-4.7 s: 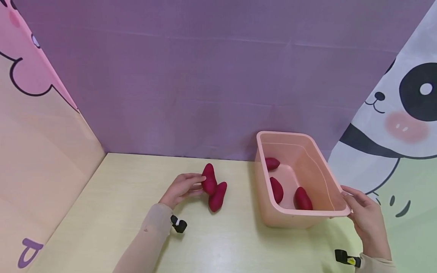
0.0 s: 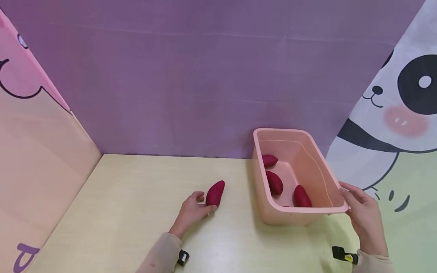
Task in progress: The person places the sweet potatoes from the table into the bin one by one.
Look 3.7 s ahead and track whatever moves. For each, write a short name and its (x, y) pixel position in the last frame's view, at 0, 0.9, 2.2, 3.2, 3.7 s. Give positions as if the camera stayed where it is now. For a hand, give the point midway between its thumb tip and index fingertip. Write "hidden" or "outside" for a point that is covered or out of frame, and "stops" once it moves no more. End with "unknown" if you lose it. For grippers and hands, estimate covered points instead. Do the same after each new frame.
tapered red sweet potato: (215, 195) (216, 194) (221, 185) (260, 148) (296, 141)
left hand: (205, 198) (207, 196) (210, 186) (247, 150) (283, 141)

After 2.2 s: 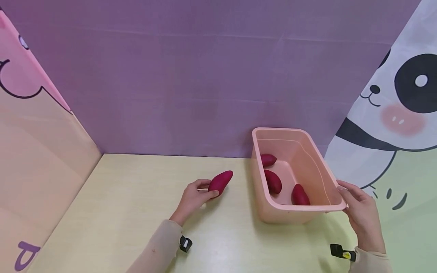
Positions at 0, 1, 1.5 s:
tapered red sweet potato: (220, 184) (259, 147) (295, 139)
left hand: (209, 185) (246, 149) (282, 140)

